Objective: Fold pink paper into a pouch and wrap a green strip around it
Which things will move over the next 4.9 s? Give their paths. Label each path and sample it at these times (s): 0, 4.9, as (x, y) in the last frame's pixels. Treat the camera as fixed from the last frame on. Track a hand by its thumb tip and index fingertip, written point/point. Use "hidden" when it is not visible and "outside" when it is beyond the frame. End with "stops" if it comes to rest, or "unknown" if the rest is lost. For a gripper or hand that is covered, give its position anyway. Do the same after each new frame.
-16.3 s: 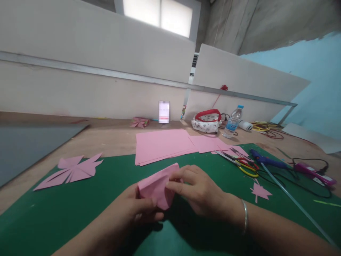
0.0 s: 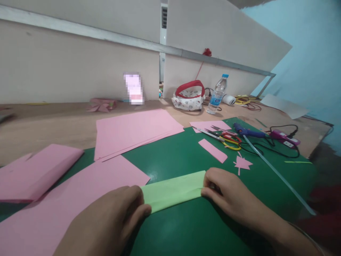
light green paper strip: (174, 191) (201, 205)
left hand: (147, 202)/(134, 220) (193, 231)/(217, 216)
right hand: (204, 189)/(210, 194) (252, 213)/(244, 206)

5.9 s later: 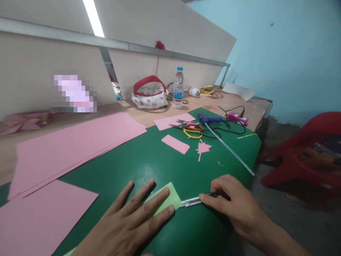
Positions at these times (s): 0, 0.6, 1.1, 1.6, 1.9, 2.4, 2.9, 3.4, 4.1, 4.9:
light green paper strip: (151, 211) (150, 212) (147, 215) (140, 224) (131, 230) (135, 230) (134, 231) (133, 232) (116, 235) (126, 224)
utility knife: (200, 200) (198, 202) (196, 204) (187, 213) (186, 211) (185, 214) (182, 220) (166, 238) (170, 221) (188, 177)
left hand: outside/(177, 211) outside/(175, 210) outside/(173, 215) outside/(176, 205) (133, 247)/(162, 219) outside/(148, 227) outside/(148, 227) (134, 253)/(155, 218) outside/(136, 231) outside/(120, 227)
right hand: (207, 201)/(207, 198) (204, 204)/(202, 202) (202, 206)/(200, 205) (195, 214)/(186, 212) (199, 213)/(184, 210) (191, 212)/(194, 216) (188, 217)/(191, 222) (168, 233)/(184, 234) (179, 219)/(176, 217) (204, 182)/(188, 178)

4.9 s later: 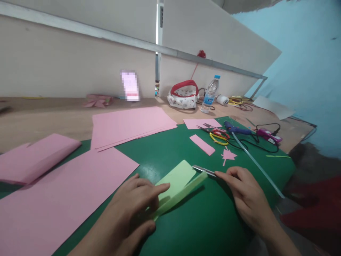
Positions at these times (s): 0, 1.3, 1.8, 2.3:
light green paper strip: (168, 191) (150, 204) (148, 204) (147, 204)
utility knife: (214, 174) (185, 209) (185, 209) (171, 226)
left hand: (151, 214)/(167, 189) (146, 248)/(166, 208) outside/(159, 208) outside/(160, 208)
right hand: (230, 183)/(214, 174) (184, 204)/(198, 215) (185, 205)/(200, 212) (173, 219)/(188, 226)

